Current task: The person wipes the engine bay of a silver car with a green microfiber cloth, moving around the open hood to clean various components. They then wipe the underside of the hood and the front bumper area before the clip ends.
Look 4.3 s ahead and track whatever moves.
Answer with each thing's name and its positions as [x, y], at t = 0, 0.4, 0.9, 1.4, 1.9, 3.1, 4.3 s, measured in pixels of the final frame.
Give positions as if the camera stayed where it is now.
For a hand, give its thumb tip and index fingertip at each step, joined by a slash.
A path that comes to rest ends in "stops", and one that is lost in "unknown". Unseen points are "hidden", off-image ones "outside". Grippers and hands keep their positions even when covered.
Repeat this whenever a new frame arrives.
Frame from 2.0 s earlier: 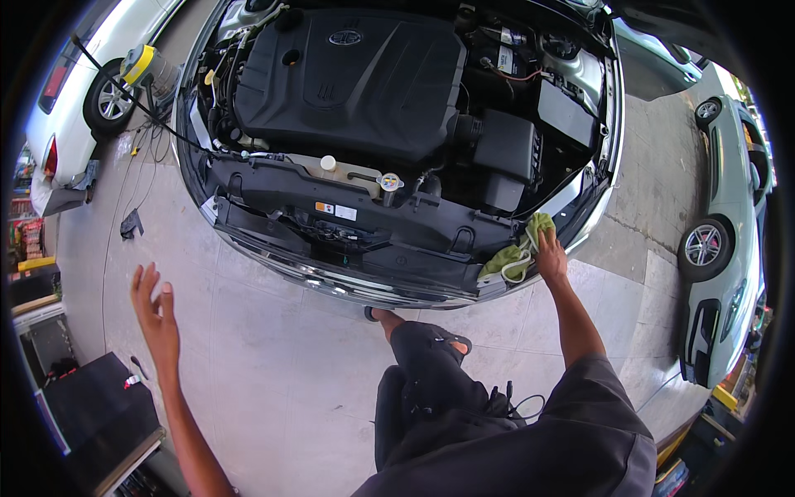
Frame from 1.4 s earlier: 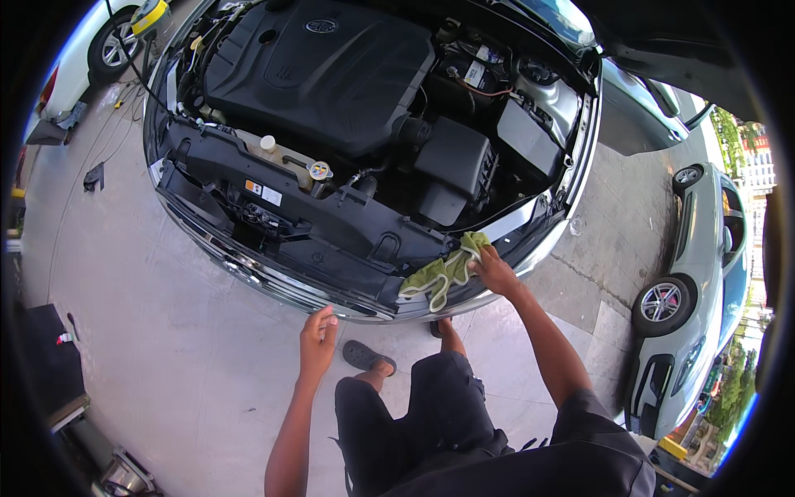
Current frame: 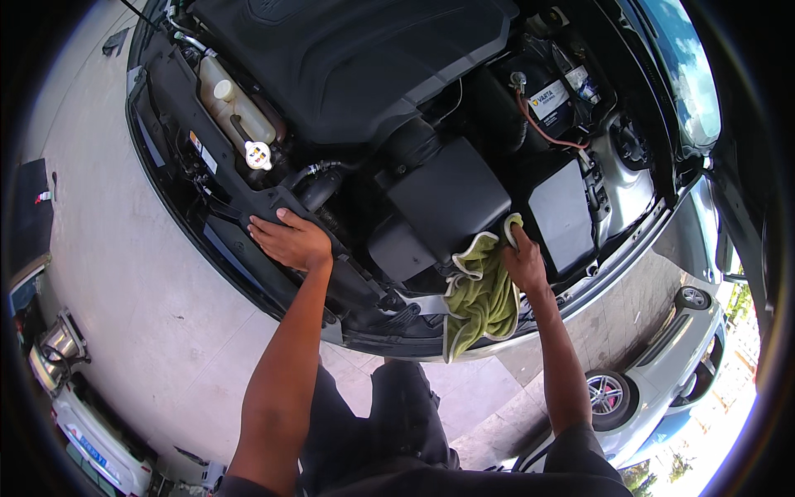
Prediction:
green microfiber cloth: [482, 293] [477, 296] [475, 297] [493, 280] [503, 289] [405, 185] [476, 184]
left hand: [278, 210]/[250, 218] [277, 209]/[250, 219] [277, 210]/[250, 217] [279, 210]/[250, 217] [276, 209]/[249, 217] [297, 201]/[267, 211] [285, 210]/[256, 217]
right hand: [512, 249]/[510, 233] [509, 264]/[508, 248] [507, 264]/[502, 242] [518, 259]/[500, 240] [523, 281]/[524, 259] [410, 218]/[400, 193] [495, 202]/[513, 193]

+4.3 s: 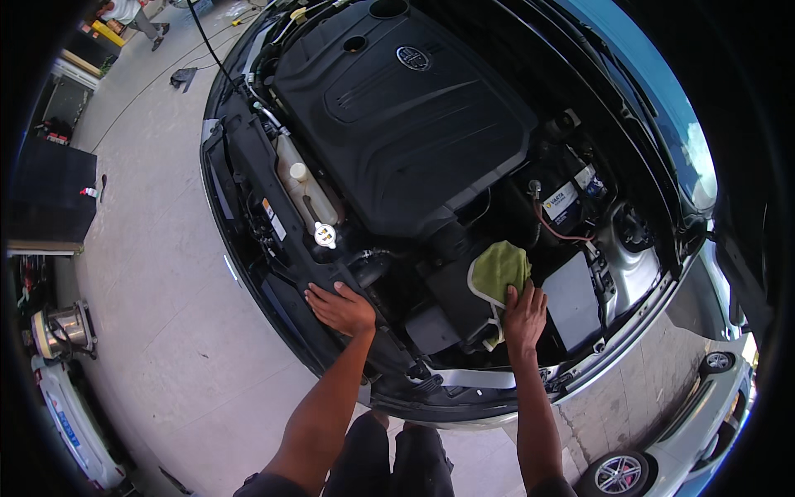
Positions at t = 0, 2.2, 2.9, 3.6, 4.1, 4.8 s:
green microfiber cloth: [498, 276] [629, 152] [537, 29] [606, 109] [653, 177] [687, 220]
left hand: [337, 283]/[311, 284] [333, 293]/[310, 289] [330, 294]/[308, 291] [320, 290]/[299, 288] [316, 284]/[295, 284] [329, 287]/[305, 286]
right hand: [513, 291]/[529, 283] [650, 146]/[644, 144] [522, 43]/[528, 21] [627, 135]/[620, 118] [669, 205]/[665, 189] [697, 215]/[702, 203]

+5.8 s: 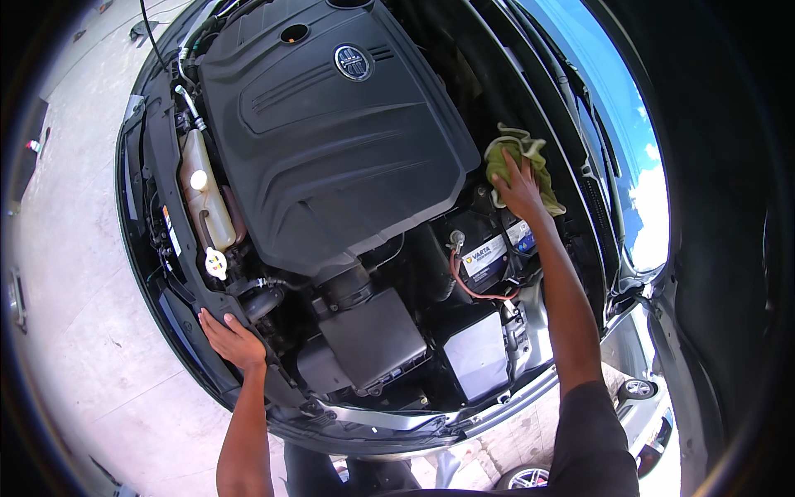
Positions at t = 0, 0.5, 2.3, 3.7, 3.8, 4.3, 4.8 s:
green microfiber cloth: [522, 164] [549, 173] [555, 370] [486, 424] [458, 424] [468, 436] [430, 419]
left hand: [224, 315]/[202, 309] [223, 315]/[202, 309] [213, 294]/[190, 293] [215, 293]/[192, 292] [215, 292]/[192, 291] [218, 290]/[196, 285] [416, 296]/[410, 274]
right hand: [504, 175]/[513, 151] [560, 187]/[557, 163] [537, 393]/[540, 383] [506, 425]/[498, 416] [498, 429]/[492, 419] [503, 454]/[490, 440] [418, 429]/[415, 415]

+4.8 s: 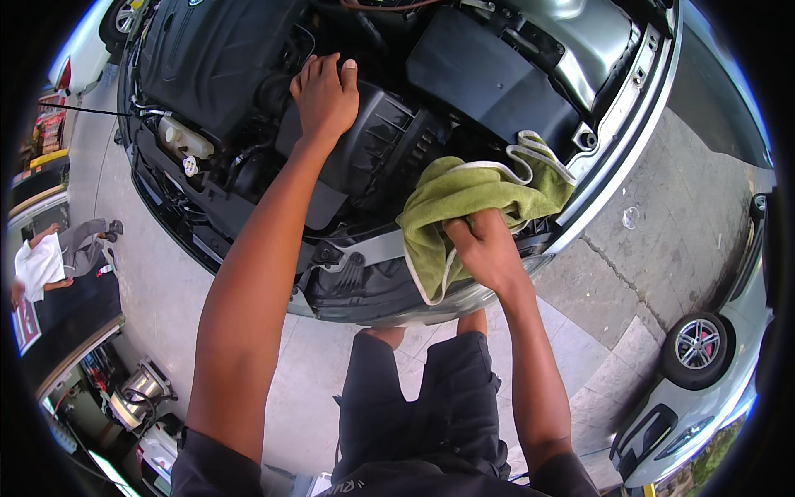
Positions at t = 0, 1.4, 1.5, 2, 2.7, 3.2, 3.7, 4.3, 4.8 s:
green microfiber cloth: [472, 206] [432, 210] [432, 211] [431, 204] [430, 204] [430, 215] [427, 208] [435, 185] [432, 212]
left hand: [350, 61]/[338, 51] [350, 73]/[349, 72] stops
right hand: [455, 228]/[448, 210] [446, 195]/[445, 174] [442, 192]/[443, 176] [443, 192]/[434, 176] [448, 191]/[437, 170] [451, 177]/[446, 152] [441, 168]/[431, 142] [420, 184]/[426, 168] [437, 178]/[432, 175]

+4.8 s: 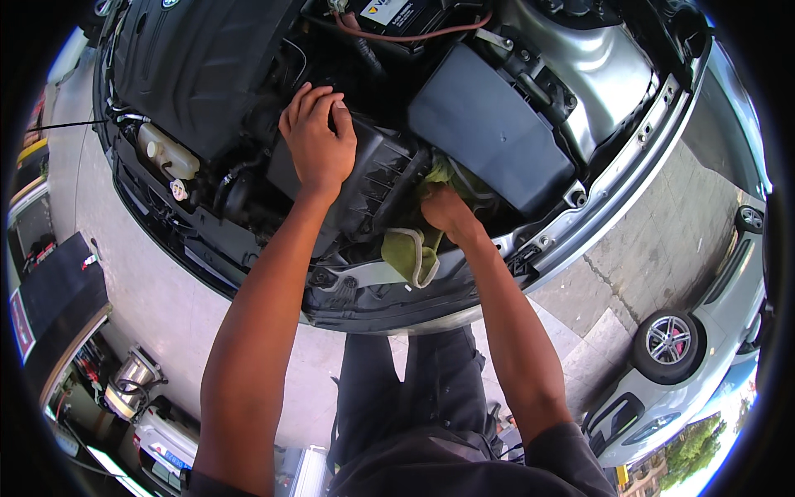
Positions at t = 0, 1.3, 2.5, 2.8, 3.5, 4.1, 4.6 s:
green microfiber cloth: [420, 234] [442, 191] [442, 188] [495, 211] [571, 123] [603, 60] outside
left hand: [341, 104]/[342, 100] [342, 103]/[343, 97] [339, 105]/[340, 98] [341, 106]/[342, 101] [347, 111]/[346, 105] [354, 113]/[351, 106] [357, 110]/[354, 104]
right hand: [427, 202]/[421, 195] [428, 221]/[425, 213] [394, 216]/[403, 219] [571, 221]/[554, 214] [601, 114]/[623, 109] [657, 59]/[653, 52] outside

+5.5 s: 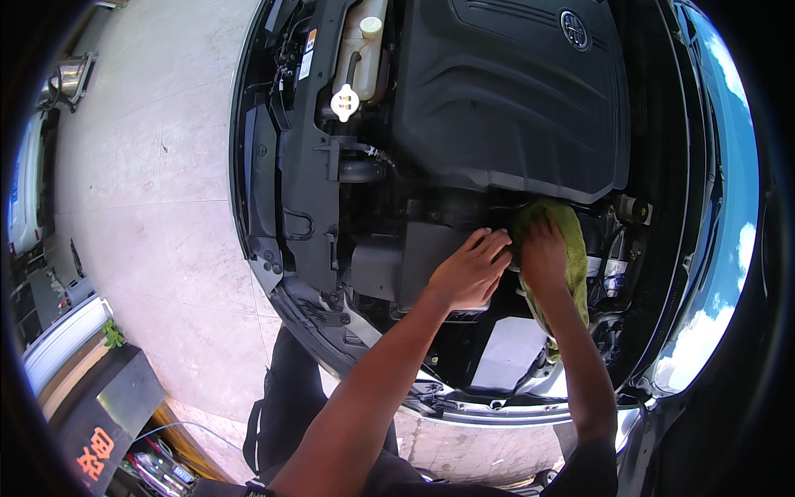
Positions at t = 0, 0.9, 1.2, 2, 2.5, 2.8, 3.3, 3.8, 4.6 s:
green microfiber cloth: [559, 255] [561, 292] [459, 360] [452, 339] [411, 26] [397, 31] [388, 40] [379, 27] [420, 129]
left hand: [499, 270]/[505, 257] [506, 268]/[508, 257] [488, 304]/[483, 295] [311, 421]/[331, 392] [281, 120]/[261, 101] [283, 127]/[267, 106] unknown
right hand: [526, 249]/[527, 232] [603, 383]/[604, 357] [477, 386]/[475, 358] [466, 372]/[504, 351] [395, 14]/[411, 10] outside outside/[384, 7] [324, 29]/[364, 48] [465, 55]/[447, 61]

